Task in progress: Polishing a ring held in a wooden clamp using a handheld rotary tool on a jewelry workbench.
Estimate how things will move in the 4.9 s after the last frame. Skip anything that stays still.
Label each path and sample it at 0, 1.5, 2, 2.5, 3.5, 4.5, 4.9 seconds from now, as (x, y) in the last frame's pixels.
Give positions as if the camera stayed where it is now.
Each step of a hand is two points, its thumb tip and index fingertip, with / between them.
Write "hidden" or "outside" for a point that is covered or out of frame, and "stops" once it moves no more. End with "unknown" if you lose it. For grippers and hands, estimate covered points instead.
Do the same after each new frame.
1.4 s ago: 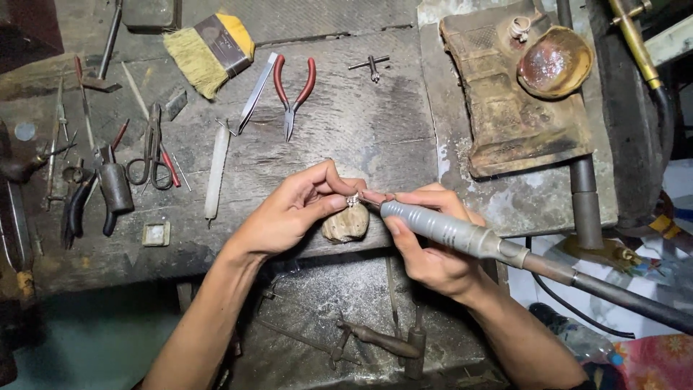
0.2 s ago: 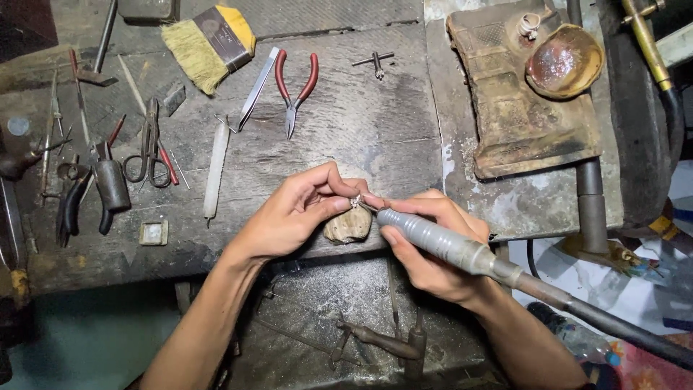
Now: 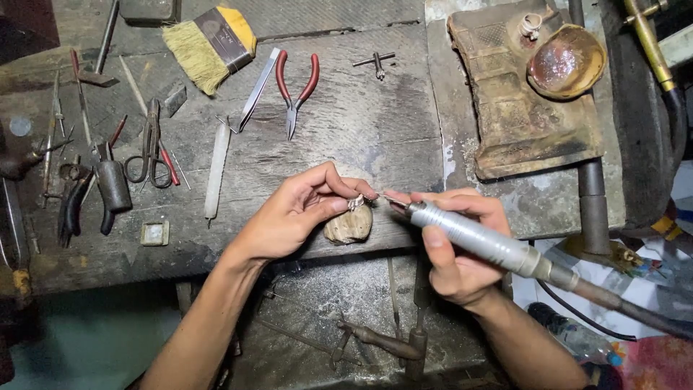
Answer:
small silver ring: (355, 202) (338, 186) (336, 186) (350, 195) (352, 200) stops
grey rotary tool handpiece: (476, 238) (483, 215) (478, 215) (470, 213) (450, 226) (436, 240) (436, 235)
left hand: (347, 203)/(353, 197) (331, 182)/(344, 170) (329, 180)/(340, 176) (342, 197)/(354, 172) (349, 211)/(354, 192) (348, 207)/(348, 207) (350, 208)/(350, 206)
right hand: (425, 225)/(439, 204) (436, 211)/(480, 185) (433, 212)/(474, 185) (435, 210)/(463, 189) (411, 215)/(433, 206) (375, 228)/(394, 208) (379, 222)/(394, 207)

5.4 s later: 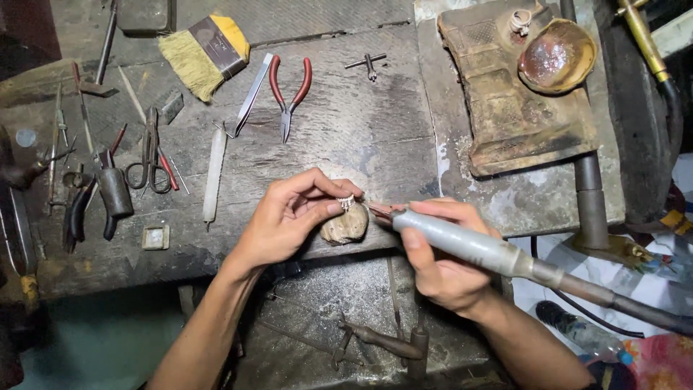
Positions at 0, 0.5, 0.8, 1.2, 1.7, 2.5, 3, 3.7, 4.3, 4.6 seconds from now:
small silver ring: (346, 202) (344, 200) (336, 189) (346, 199) stops
grey rotary tool handpiece: (459, 242) (465, 204) (464, 197) (461, 199) (438, 229) (431, 229) (432, 229) (425, 232) (428, 222) (426, 222)
left hand: (341, 205)/(347, 198) (338, 203)/(342, 189) (336, 201)/(344, 185) (342, 212)/(346, 195) (342, 208)/(347, 195) (342, 208)/(345, 200) (342, 208)/(345, 201) (342, 205)/(338, 210) stops
right hand: (407, 227)/(418, 207) (431, 207)/(462, 184) (442, 199)/(463, 180) (435, 201)/(464, 184) (404, 222)/(430, 205) (393, 222)/(424, 212) (392, 219)/(421, 212) (378, 222)/(393, 210) (377, 219)/(389, 205) (373, 217)/(386, 202)

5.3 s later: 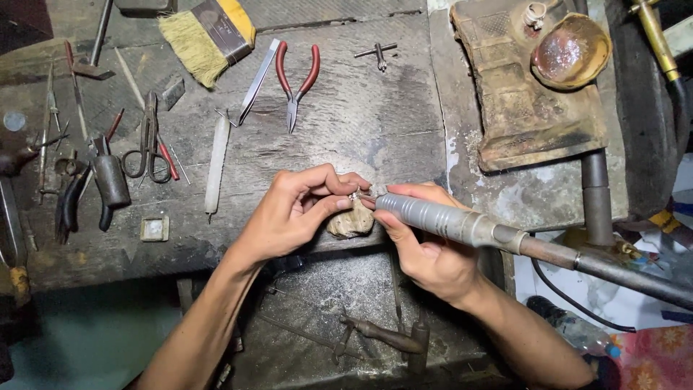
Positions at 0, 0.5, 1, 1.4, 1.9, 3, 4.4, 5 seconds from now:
grey rotary tool handpiece: (437, 219) (498, 210) (462, 214) (448, 220) (439, 211) (456, 218) (437, 217) (436, 218)
right hand: (378, 212)/(396, 199) (448, 206)/(489, 179) (432, 212)/(472, 199) (414, 217)/(454, 205) (398, 211)/(432, 192) (414, 212)/(443, 195) (387, 213)/(407, 196) (382, 217)/(415, 198)

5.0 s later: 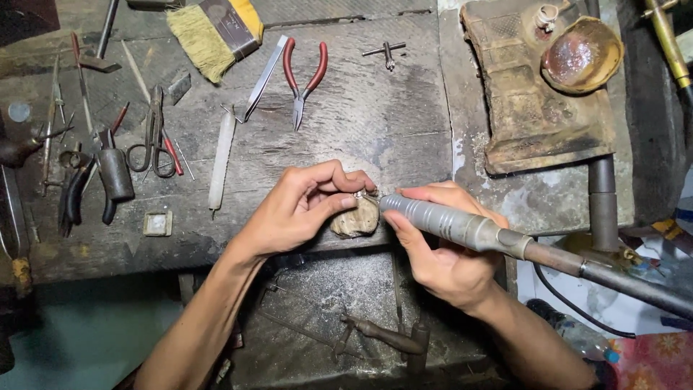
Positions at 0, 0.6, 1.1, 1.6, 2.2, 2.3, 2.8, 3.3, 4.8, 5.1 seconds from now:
grey rotary tool handpiece: (442, 221) (465, 232) (476, 211) (455, 222) (454, 222) (453, 222) (448, 224) (448, 234) (445, 226) (443, 214)
left hand: (355, 201)/(347, 204) (355, 201)/(356, 198) (352, 198)/(356, 193) (354, 200)/(358, 193) (356, 200)/(357, 192) (355, 200)/(358, 191) (356, 202)/(358, 195) stops
right hand: (386, 219)/(421, 201) (412, 220)/(442, 198) (449, 210)/(482, 199) (422, 214)/(461, 203) (418, 215)/(457, 204) (419, 216)/(456, 204) (406, 212)/(446, 200) (401, 217)/(432, 207) (404, 209)/(432, 204) (397, 205)/(416, 194)

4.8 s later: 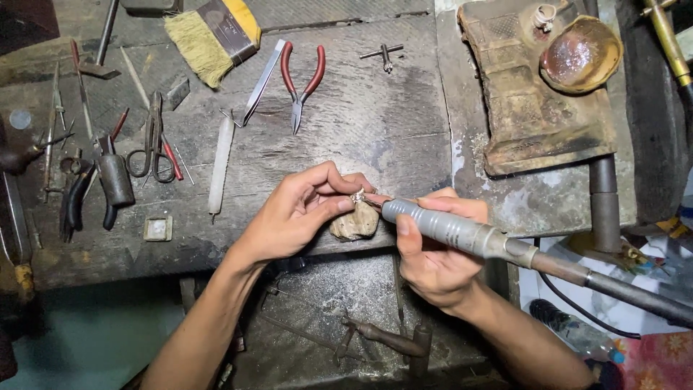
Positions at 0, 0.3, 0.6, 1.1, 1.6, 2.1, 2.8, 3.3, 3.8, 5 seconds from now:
right hand: (402, 211)/(431, 205) (395, 206)/(414, 195) (385, 214)/(401, 198) (405, 216)/(420, 206) (400, 215)/(419, 204) (399, 216)/(417, 205) (397, 214)/(415, 204) (398, 216)/(417, 204) (390, 211)/(408, 200) (383, 212)/(400, 199)

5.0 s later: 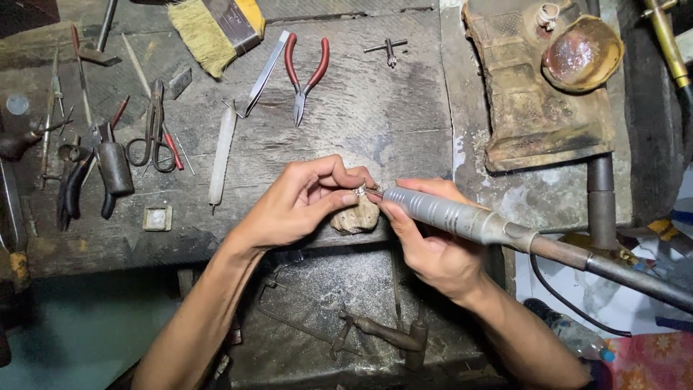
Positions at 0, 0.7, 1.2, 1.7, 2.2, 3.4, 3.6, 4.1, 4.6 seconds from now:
grey rotary tool handpiece: (444, 214) (492, 207) (464, 229) (449, 225) (444, 220) (487, 201) (473, 209) (449, 218) (442, 211)
right hand: (385, 205)/(403, 192) (452, 203)/(497, 176) (430, 219)/(463, 207) (410, 210)/(447, 205) (391, 207)/(423, 192) (454, 198)/(503, 185) (437, 205)/(472, 189) (411, 210)/(444, 197) (391, 205)/(417, 192)

